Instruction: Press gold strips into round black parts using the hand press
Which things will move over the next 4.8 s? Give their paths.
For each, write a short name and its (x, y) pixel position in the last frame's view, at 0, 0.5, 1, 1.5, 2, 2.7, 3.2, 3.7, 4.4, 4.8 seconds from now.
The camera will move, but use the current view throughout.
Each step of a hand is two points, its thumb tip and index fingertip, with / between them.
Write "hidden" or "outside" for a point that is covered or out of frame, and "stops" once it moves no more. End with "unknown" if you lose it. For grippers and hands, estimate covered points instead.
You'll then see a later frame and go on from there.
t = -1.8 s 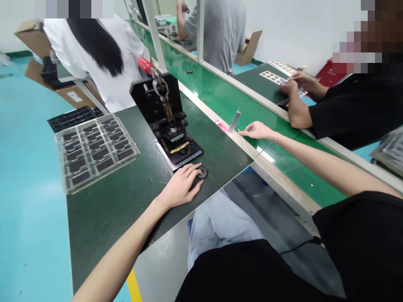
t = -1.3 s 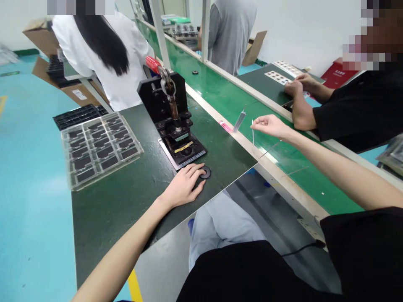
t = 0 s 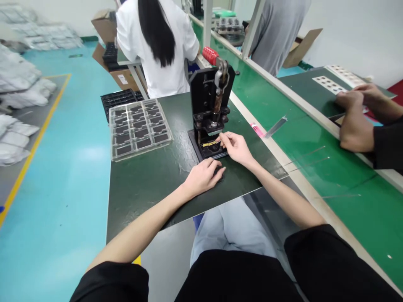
thin pale stick: hidden (214, 138) (214, 139) hidden hidden (249, 156) (231, 160) hidden hidden (249, 155)
left hand: (224, 170)/(220, 169) (228, 187)/(232, 175) (231, 184)/(224, 169) (231, 185)/(222, 165) (231, 185)/(221, 165) (231, 185)/(217, 168) (232, 185)/(218, 170) (231, 185)/(218, 172) (225, 180)/(218, 171) (232, 184)/(215, 170)
right hand: (220, 133)/(218, 143) (213, 139)/(215, 144) (211, 140)/(216, 145) (227, 163)/(233, 170) (225, 167)/(231, 174) (252, 154)/(249, 160) (230, 162)/(228, 160) (225, 163)/(228, 170) (224, 169)/(224, 177) (255, 151)/(249, 159)

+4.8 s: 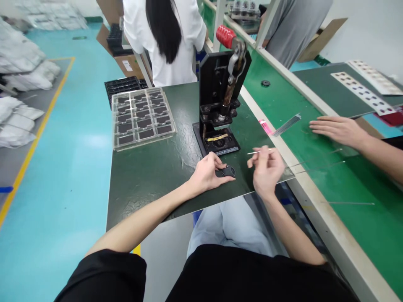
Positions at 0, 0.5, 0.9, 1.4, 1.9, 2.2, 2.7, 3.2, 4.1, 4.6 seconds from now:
round black part: (227, 172) (229, 173) (232, 159) (220, 143) stops
red-handled press lever: (226, 37) (226, 37) (226, 37) (226, 37) (226, 37) (225, 48) (271, 36) (263, 29) (240, 109) (224, 43)
left hand: (234, 181)/(218, 166) (227, 159)/(215, 154) (213, 147)/(206, 147) (212, 151)/(207, 149) (217, 154)/(211, 151) (217, 157)/(212, 152) (216, 152)/(206, 148) (216, 155)/(194, 132) (218, 154)/(203, 123) (219, 154)/(204, 125)
right hand: (262, 149)/(255, 157) (229, 181)/(228, 163) (230, 166)/(230, 154) (226, 144)/(229, 133) (264, 15)/(251, 46) (212, 34)/(222, 54) (244, 64)/(234, 63) (235, 56)/(228, 52) (224, 110)/(225, 103) (228, 14)/(234, 51)

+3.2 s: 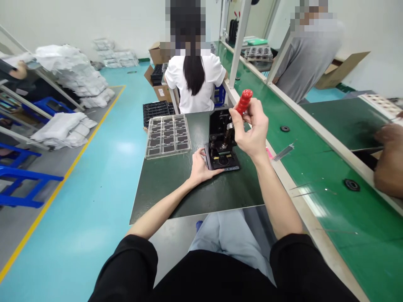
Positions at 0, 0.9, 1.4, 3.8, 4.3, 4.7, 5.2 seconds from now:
round black part: (285, 128) (285, 128) (285, 128) (325, 146) (251, 179) (231, 185) (232, 189)
red-handled press lever: (244, 102) (237, 139) (229, 97) stops
left hand: (221, 171)/(205, 150) (224, 170)/(214, 143) (224, 170)/(215, 144) (220, 164)/(202, 148) (236, 179)/(239, 175) (230, 181)/(235, 181) (240, 197)/(236, 183)
right hand: (231, 111)/(229, 105) (227, 138)/(229, 132) (233, 80)/(238, 97) (329, 150)/(325, 156) (254, 186)/(244, 187) (252, 181)/(244, 185) (226, 151)/(226, 160)

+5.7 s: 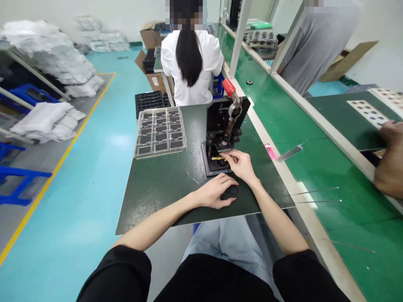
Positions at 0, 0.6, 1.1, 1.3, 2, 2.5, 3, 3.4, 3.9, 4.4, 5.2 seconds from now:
round black part: (229, 192) (229, 193) (232, 192) (233, 193) (245, 190) outside outside stops
thin pale stick: hidden (226, 153) (241, 171) (246, 178) hidden hidden hidden hidden hidden hidden hidden
left hand: (234, 200)/(239, 188) (235, 199)/(234, 181) (236, 200)/(233, 178) (236, 200)/(233, 178) (220, 168)/(219, 168) (220, 169)/(219, 167) (220, 172)/(220, 171) (227, 186)/(229, 185) stops
right hand: (222, 154)/(220, 159) (227, 151)/(229, 159) (238, 177)/(237, 184) (248, 175)/(243, 179) (224, 196)/(229, 184) (339, 209)/(349, 210) (342, 174)/(335, 181) (352, 251)/(343, 254) (382, 254)/(343, 246) (348, 246)/(317, 232) (396, 250)/(363, 238)

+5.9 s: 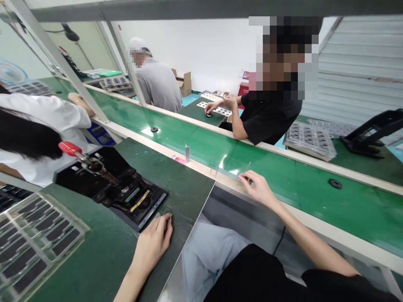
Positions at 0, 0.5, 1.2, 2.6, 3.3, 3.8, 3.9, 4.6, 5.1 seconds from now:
thin pale stick: hidden hidden hidden hidden hidden (185, 222) (185, 224) (184, 223) (196, 215)
left hand: (171, 221)/(172, 218) (171, 221)/(172, 219) (173, 223)/(176, 220) (174, 225)/(179, 230) (180, 228)/(182, 242) (185, 229)/(190, 234) (185, 229)/(190, 235) (186, 229)/(189, 243) (181, 226)/(187, 231)
right hand: (238, 176)/(239, 183) (237, 178)/(240, 186) (235, 181)/(233, 187) (175, 220)/(169, 220) (178, 223)/(177, 228) (184, 217)/(186, 225) (182, 219)/(185, 228) (182, 222)/(186, 232) (197, 203)/(196, 212)

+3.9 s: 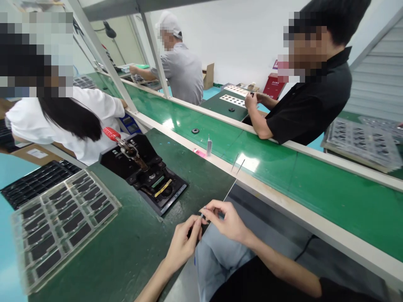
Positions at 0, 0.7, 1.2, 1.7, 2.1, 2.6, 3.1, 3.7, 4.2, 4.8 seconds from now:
thin pale stick: (203, 215) (202, 214) (214, 209) (203, 212) (200, 212) (211, 207) (262, 158) (248, 154) hidden hidden
short pale stick piece: hidden hidden (196, 209) (201, 217) (199, 215) (199, 211) stops
right hand: (201, 210)/(203, 219) (200, 213)/(203, 223) (217, 197)/(214, 205) (201, 210)/(205, 221) (199, 212)/(199, 218) (213, 198)/(209, 203) (272, 150)/(266, 153) (253, 145)/(248, 149) (243, 127)/(241, 132) (212, 149)/(215, 151)

